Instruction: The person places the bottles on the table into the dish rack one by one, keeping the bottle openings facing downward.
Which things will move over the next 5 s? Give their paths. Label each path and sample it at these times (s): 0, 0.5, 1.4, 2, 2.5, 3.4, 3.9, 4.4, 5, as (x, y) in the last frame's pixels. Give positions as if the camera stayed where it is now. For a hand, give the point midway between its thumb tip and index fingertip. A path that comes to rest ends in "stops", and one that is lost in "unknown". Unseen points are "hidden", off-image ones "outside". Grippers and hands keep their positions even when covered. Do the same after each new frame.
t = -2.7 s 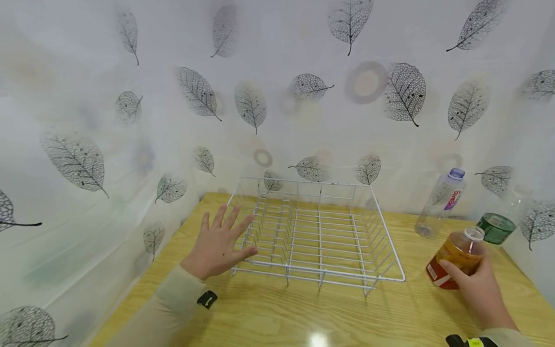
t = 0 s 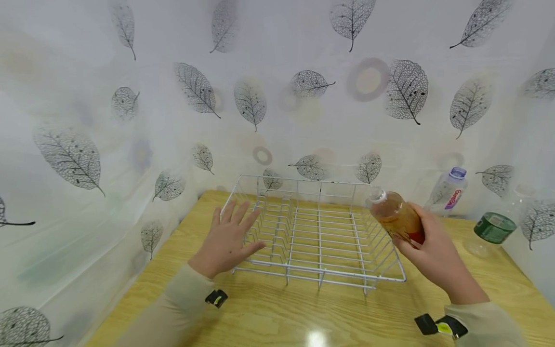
tea bottle with red and gold label: (396, 217) (358, 215) (320, 222) (317, 225) (318, 228) (312, 216) (319, 215) (328, 219) (332, 219)
left hand: (263, 226) (286, 222) (316, 229) (314, 225) (313, 227) (306, 219) (312, 220) (321, 225) (308, 218)
right hand: (398, 221) (368, 221) (332, 224) (326, 227) (326, 227) (342, 207) (354, 200) (343, 205) (344, 205)

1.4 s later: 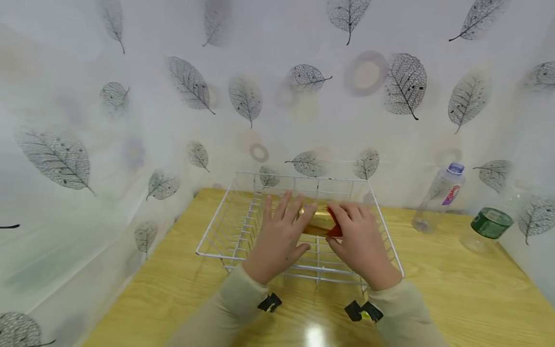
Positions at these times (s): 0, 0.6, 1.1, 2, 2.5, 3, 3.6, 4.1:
tea bottle with red and gold label: (317, 220) (314, 224) (316, 226) (309, 214) (317, 213) (325, 217) (330, 217) (332, 217)
left hand: (313, 228) (311, 223) (310, 225) (303, 217) (310, 218) (319, 224) (305, 217) (256, 210)
right hand: (329, 223) (323, 225) (323, 226) (340, 205) (352, 198) (341, 204) stops

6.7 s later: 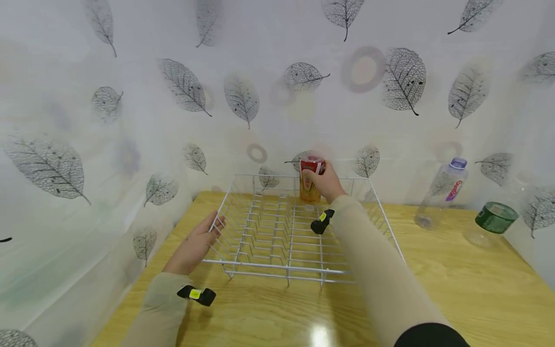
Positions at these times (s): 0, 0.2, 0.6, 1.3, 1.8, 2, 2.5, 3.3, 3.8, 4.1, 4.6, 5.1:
right hand: (313, 164) (312, 165) (312, 165) (332, 158) (352, 158) (359, 159) (390, 172) (450, 213) (445, 209) (442, 206) (436, 207) (433, 209)

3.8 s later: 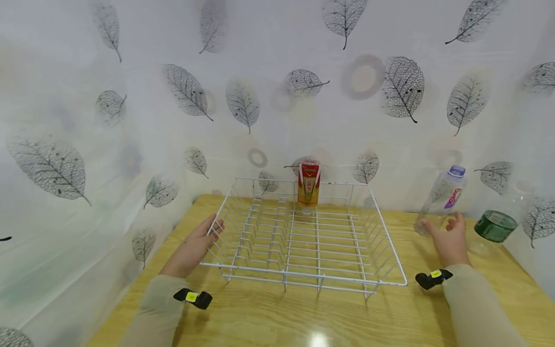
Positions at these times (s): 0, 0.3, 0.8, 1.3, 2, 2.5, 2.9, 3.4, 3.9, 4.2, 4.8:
clear water bottle with purple neck and label: (441, 200) (441, 199) (441, 199) (439, 202) (431, 195) (386, 191) (343, 205) (312, 231) (312, 240) stops
right hand: (444, 216) (440, 212) (435, 214) (431, 216) (427, 209) (394, 208) (362, 215) (340, 233) (327, 241) (327, 241) (330, 235)

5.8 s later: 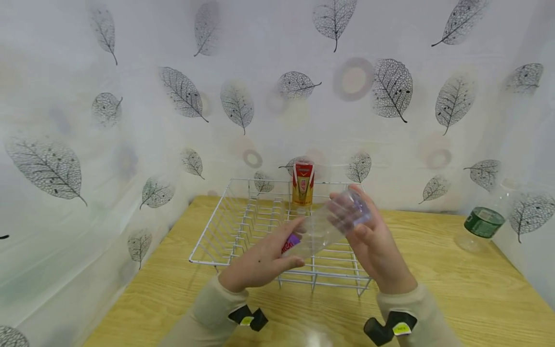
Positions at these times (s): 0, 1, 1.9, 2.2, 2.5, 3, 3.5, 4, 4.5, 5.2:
clear water bottle with purple neck and label: (319, 229) (334, 240) (342, 236) (346, 234) (354, 227) (353, 212) (345, 197) (339, 188) (334, 182) (327, 182)
left hand: (308, 239) (300, 236) (218, 216) (212, 216) stops
right hand: (351, 203) (353, 203) (363, 202) (367, 199) (377, 194) (366, 181) (351, 168) (344, 158) (337, 154) (332, 160)

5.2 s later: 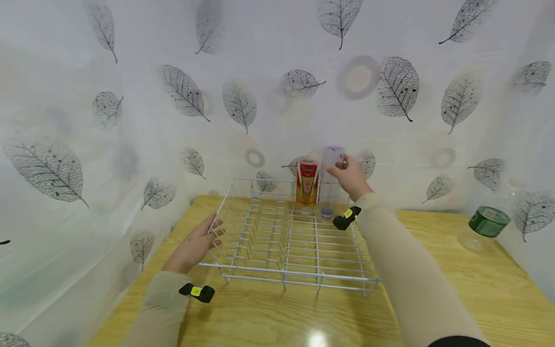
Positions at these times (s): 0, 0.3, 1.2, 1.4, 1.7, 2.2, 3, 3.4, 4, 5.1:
right hand: (336, 160) (335, 162) (344, 159) (350, 157) unknown

